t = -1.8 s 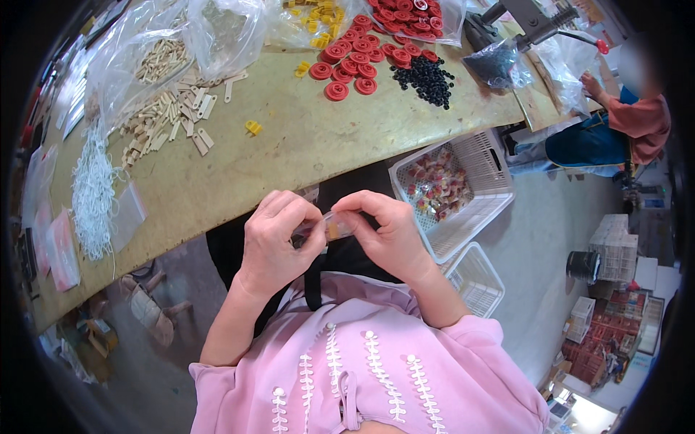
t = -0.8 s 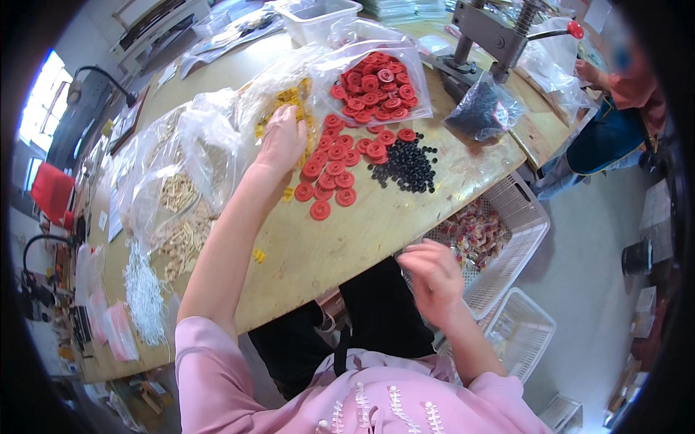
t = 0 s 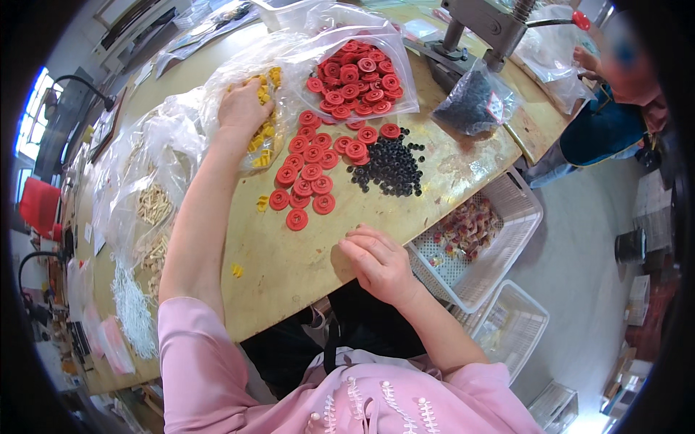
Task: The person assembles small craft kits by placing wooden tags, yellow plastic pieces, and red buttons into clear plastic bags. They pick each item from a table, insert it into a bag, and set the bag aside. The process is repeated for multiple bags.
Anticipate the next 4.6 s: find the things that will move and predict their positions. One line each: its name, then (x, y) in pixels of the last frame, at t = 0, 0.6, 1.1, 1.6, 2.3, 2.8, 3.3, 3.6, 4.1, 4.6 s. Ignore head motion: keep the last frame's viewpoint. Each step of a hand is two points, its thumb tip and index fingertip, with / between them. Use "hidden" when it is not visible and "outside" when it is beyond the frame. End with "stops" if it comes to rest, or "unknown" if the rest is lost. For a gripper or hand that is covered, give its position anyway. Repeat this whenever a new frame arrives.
small clear zip bag: hidden hidden hidden hidden (177, 325) (174, 332) (288, 355) (289, 351) (298, 343) (275, 378)
handful of yellow plastic pieces: (262, 93) (272, 136) (282, 193) (257, 211) stops
left hand: (269, 104)/(257, 88) (288, 150)/(273, 133) (290, 197)/(272, 179) (185, 332)/(170, 321) (169, 322)/(165, 324) (170, 338)/(169, 339) (271, 348)/(262, 350) (283, 352)/(273, 352) (294, 359)/(286, 360) (261, 386)/(256, 383)
right hand: (354, 259)/(343, 243) (365, 240)/(351, 235) (369, 231)/(355, 227) (374, 228)/(360, 225) (372, 233)/(359, 229) (353, 260)/(342, 256) (292, 355)/(290, 355) (283, 344)/(291, 350) (305, 333)/(309, 344) (309, 373)/(282, 374)

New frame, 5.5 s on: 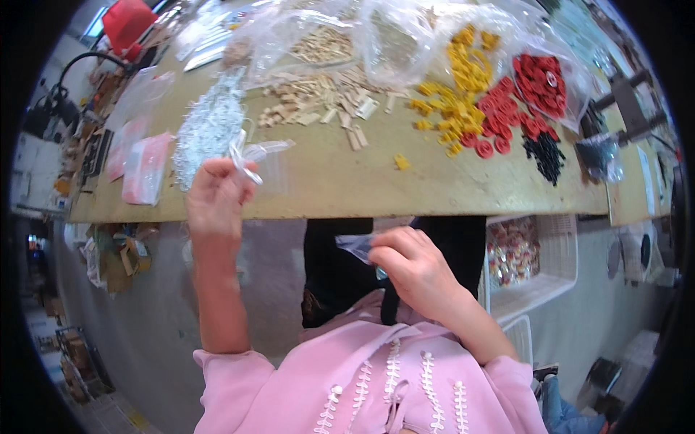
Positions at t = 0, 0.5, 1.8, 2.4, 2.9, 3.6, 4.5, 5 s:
small clear zip bag: (357, 246) (373, 257) (366, 243) (370, 240) (368, 244) (374, 240) (382, 238) (385, 234)
white string: (248, 156) (371, 253) (365, 242) (365, 238) (367, 242) (372, 241) (383, 248) (389, 252)
small wooden block: hidden hidden (288, 148) (369, 245) hidden hidden hidden hidden
flat wooden tags: (356, 137) (356, 137) (356, 137) (356, 137) (356, 137) (356, 137) (341, 141) (360, 158)
left hand: (239, 172)/(234, 163) (362, 274)/(364, 257) (285, 160)/(285, 143) (348, 238)/(359, 219) (301, 121)/(300, 114) (297, 114)/(293, 110) (334, 142)/(333, 135) (354, 169)/(353, 164)
right hand: (383, 267)/(376, 258) (385, 278)/(380, 264) (385, 264)/(381, 251) (382, 261)/(378, 248) (382, 264)/(378, 250) (391, 260)/(387, 250) (399, 256)/(396, 247) (402, 252)/(400, 242)

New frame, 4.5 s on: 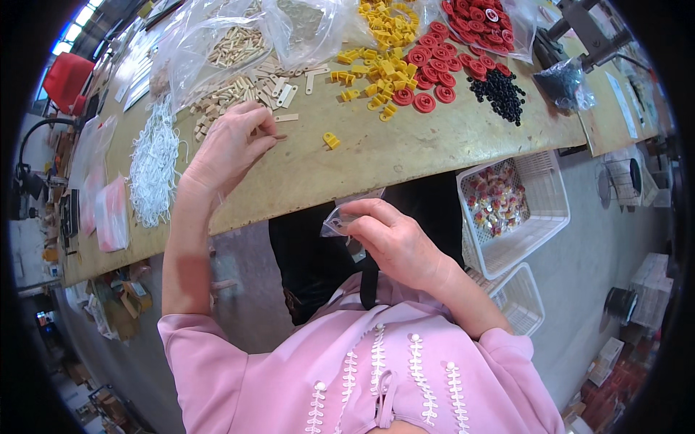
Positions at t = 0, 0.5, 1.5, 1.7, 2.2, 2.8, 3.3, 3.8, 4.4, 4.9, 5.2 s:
small clear zip bag: (336, 224) (337, 219) (362, 211) (365, 210) (365, 208) (364, 208) (367, 207) (389, 204) (372, 203) (391, 202) (385, 203)
white string: (338, 233) (345, 236) (367, 227) (369, 227) (367, 232) (360, 233) (366, 230) (377, 228) (366, 230) (376, 229) (373, 231)
flat wooden tags: (274, 136) (290, 148) hidden hidden hidden hidden hidden hidden hidden hidden hidden
yellow plastic bracket: (330, 140) (330, 140) (330, 140) (330, 140) (330, 140) (330, 140) (331, 109) (391, 192) (378, 202) (395, 198) (389, 201)
yellow plastic bracket: hidden hidden hidden hidden (342, 77) (342, 77) (342, 77) (342, 77) (343, 77) (381, 183) (372, 191)
left hand: (268, 138)/(266, 131) (289, 161)/(287, 156) (330, 34)/(323, 23) (325, 38)/(318, 28) (302, 30)/(297, 24) (358, 210)/(370, 190) (337, 109)/(333, 94) (377, 200)/(388, 181) (340, 86)/(340, 70) (377, 185)/(376, 170) (377, 201)/(375, 183)
right hand: (358, 238)/(352, 230) (360, 234)/(354, 223) (381, 229)/(378, 217) (383, 229)/(381, 217) (384, 229)/(382, 217) (374, 229)/(369, 219) (384, 228)/(381, 218) (396, 221)/(392, 207) (389, 226)/(385, 216) (399, 221)/(395, 208) (391, 226)/(387, 213)

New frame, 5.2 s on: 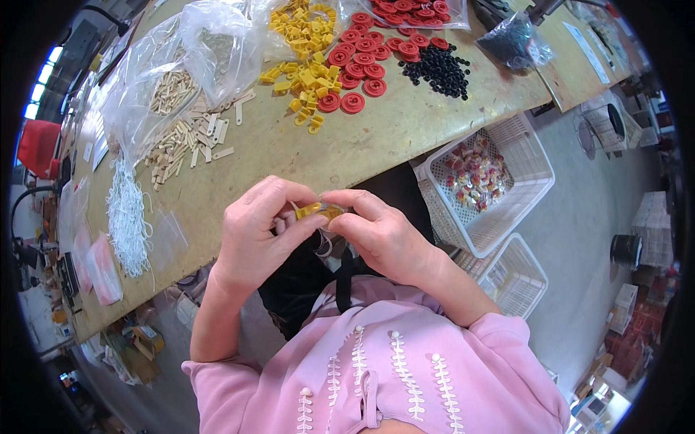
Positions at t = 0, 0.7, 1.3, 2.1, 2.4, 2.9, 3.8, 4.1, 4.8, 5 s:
small clear zip bag: (331, 216) (347, 209) (364, 198) (369, 192) (371, 184) (388, 181) (404, 181) (405, 181) (348, 222) (335, 230)
white string: (325, 246) (348, 240) hidden hidden hidden hidden hidden hidden hidden hidden
yellow plastic bracket: (308, 210) (350, 207) (367, 199) hidden hidden hidden hidden hidden hidden hidden
round red button: (329, 102) (326, 95) (343, 107) (371, 178) (377, 184) hidden hidden hidden hidden hidden
round red button: (352, 103) (352, 103) (352, 103) (352, 103) (352, 103) (392, 161) (411, 178) (412, 180) (353, 223) (335, 229)
small black bead: hidden hidden hidden hidden hidden hidden (411, 80) (413, 114) hidden hidden
left hand: (318, 218)/(312, 200) (330, 106)/(325, 89) (338, 111)/(339, 97) (366, 181)/(365, 165) (365, 142)/(362, 126) (382, 164)/(380, 147) (405, 82)/(404, 73) (405, 120)/(404, 113) (339, 216)/(339, 203) (316, 218)/(318, 215)
right hand: (344, 237)/(335, 225) (365, 231)/(358, 218) (379, 222)/(377, 209) (381, 206)/(376, 194) (384, 206)/(381, 195) (394, 199)/(393, 187) (410, 198)/(412, 191) (414, 199)/(415, 189) (371, 220)/(367, 208) (359, 216)/(358, 205)

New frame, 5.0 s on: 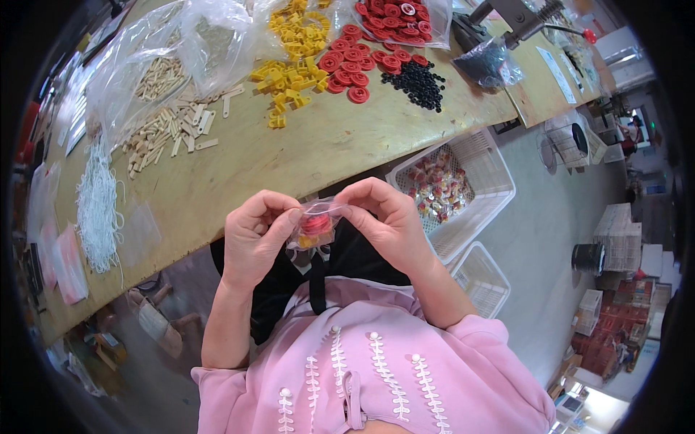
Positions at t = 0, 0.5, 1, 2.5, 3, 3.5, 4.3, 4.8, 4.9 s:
small clear zip bag: (315, 225) (304, 240) hidden hidden hidden hidden hidden hidden hidden
small clear zip bag: hidden hidden (145, 221) (292, 255) (295, 252) (300, 244) (264, 281) (257, 267) (257, 264)
white string: hidden hidden hidden hidden hidden hidden (122, 191) (99, 200) (101, 205)
left hand: (297, 212)/(299, 210) (304, 231)/(298, 231) (168, 225)/(155, 223) (287, 251)/(285, 229) (289, 251)/(288, 241) (291, 254)/(291, 249) (141, 208)/(139, 204) (95, 200)/(95, 198) (95, 207)/(95, 202)
right hand: (339, 212)/(338, 201) (319, 228)/(317, 222) (467, 181)/(466, 175) (298, 239)/(298, 246) (293, 241)/(300, 249) (304, 239)/(312, 247) (302, 276)/(283, 274) (295, 267)/(283, 264) (290, 264)/(279, 260)

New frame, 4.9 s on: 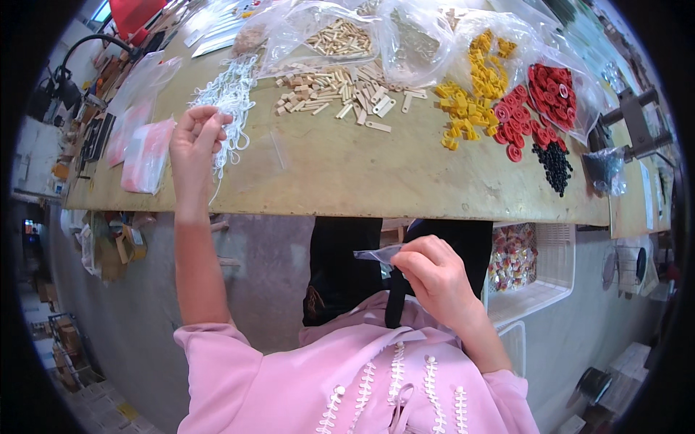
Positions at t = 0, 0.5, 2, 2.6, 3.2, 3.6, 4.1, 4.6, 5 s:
small clear zip bag: (379, 256) (375, 245) (380, 247) (368, 248) (372, 240) (383, 240) (397, 234) (399, 231) (407, 228)
white string: (228, 119) (384, 248) (380, 246) hidden hidden hidden hidden (404, 254) (411, 253)
small wooden block: hidden hidden (310, 140) (380, 245) hidden hidden hidden hidden hidden
short wooden dowel: hidden hidden hidden hidden hidden (331, 112) (408, 215) hidden hidden
flat wooden tag: hidden hidden hidden hidden hidden hidden hidden (380, 102) (389, 122)
left hand: (220, 117)/(222, 113) (372, 283)/(369, 268) (307, 157)/(305, 142) (368, 253)/(381, 239) (348, 169)/(346, 162) (327, 115)/(315, 112) (402, 214)/(406, 203) (376, 109)/(364, 104) (388, 136)/(378, 133)
right hand: (403, 269)/(399, 261) (396, 277)/(389, 265) (396, 267)/(394, 256) (386, 271)/(381, 253) (389, 264)/(385, 249) (396, 261)/(397, 248) (408, 249)/(408, 236) (414, 252)/(417, 242) (423, 250)/(425, 239)

